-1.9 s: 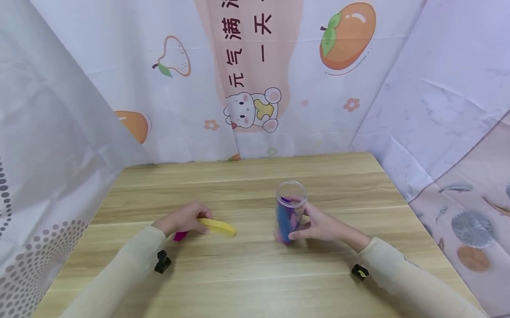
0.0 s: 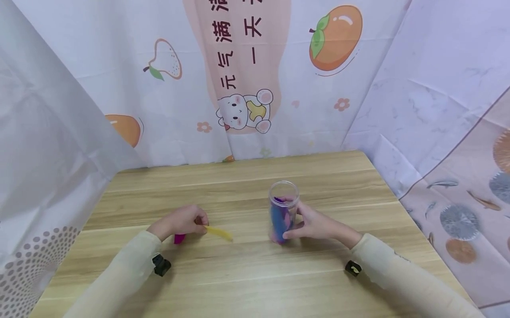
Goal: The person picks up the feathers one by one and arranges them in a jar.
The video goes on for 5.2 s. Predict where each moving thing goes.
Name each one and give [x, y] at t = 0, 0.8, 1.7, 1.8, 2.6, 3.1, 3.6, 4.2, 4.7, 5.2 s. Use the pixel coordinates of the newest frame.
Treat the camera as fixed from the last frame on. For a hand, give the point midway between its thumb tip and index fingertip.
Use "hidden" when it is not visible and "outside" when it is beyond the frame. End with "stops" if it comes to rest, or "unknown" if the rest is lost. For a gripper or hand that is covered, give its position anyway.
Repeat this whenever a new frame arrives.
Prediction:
yellow feather: [215, 232] [216, 221] [218, 220] [218, 219] [218, 219] [220, 215] [223, 212] [231, 206] [238, 200] [247, 197]
left hand: [202, 233] [204, 230] [207, 228] [207, 228] [209, 227] [211, 225] [215, 220] [224, 216] [236, 209] [246, 206]

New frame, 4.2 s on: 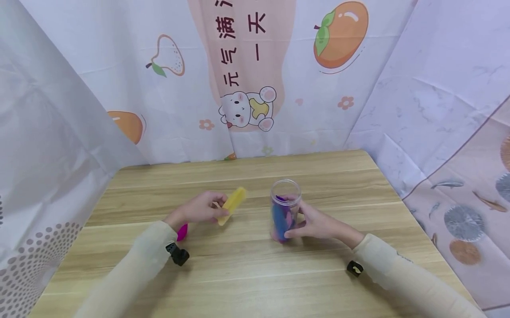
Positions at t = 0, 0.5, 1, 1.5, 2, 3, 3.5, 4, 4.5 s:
yellow feather: [233, 204] [240, 199] [249, 195] [250, 194] [250, 192] [254, 190] [258, 184] [259, 180] [261, 177]
left hand: [226, 214] [238, 208] [248, 204] [249, 204] [250, 201] [255, 198] [258, 194] [259, 190] [262, 188]

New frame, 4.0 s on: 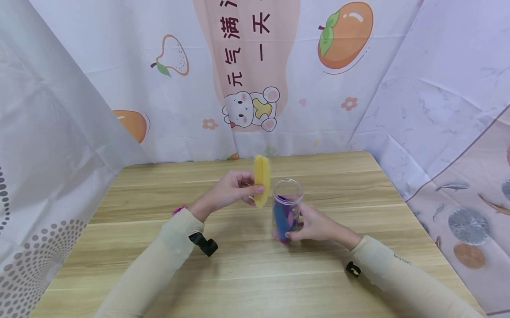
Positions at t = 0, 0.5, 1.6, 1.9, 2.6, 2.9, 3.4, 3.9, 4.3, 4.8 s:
yellow feather: [262, 180] [264, 177] [273, 167] [274, 167] [276, 164] [278, 163] [279, 161] [282, 164] [283, 167] [285, 174]
left hand: [262, 190] [265, 188] [275, 180] [277, 180] [278, 177] [280, 175] [281, 172] [284, 174] [285, 177] [285, 182]

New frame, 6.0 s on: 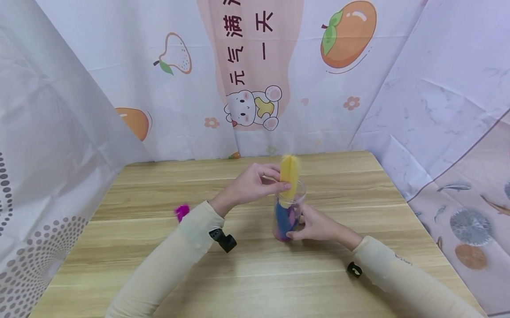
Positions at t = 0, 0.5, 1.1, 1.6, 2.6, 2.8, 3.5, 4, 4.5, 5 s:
yellow feather: [289, 180] [289, 182] [284, 221] stops

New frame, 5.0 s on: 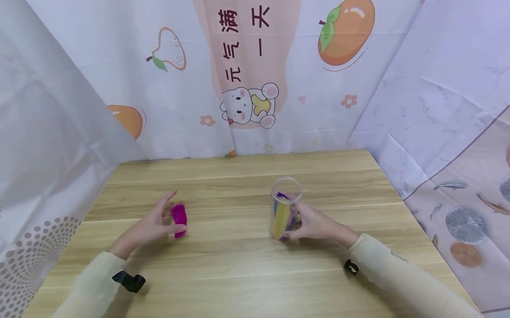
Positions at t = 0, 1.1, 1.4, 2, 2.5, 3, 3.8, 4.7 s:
magenta feather: [180, 220] [183, 223] [190, 223] [187, 222] [186, 223] [187, 225] [190, 221] [200, 208]
left hand: [176, 208] [178, 216] [179, 217] [178, 215] [177, 215] [181, 221] [181, 221] [193, 207]

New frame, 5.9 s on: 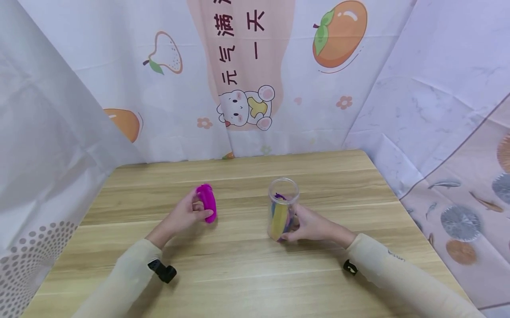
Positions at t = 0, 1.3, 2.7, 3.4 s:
magenta feather: [208, 202] [224, 196] [250, 176] [259, 166]
left hand: [207, 203] [223, 197] [252, 178] [262, 172]

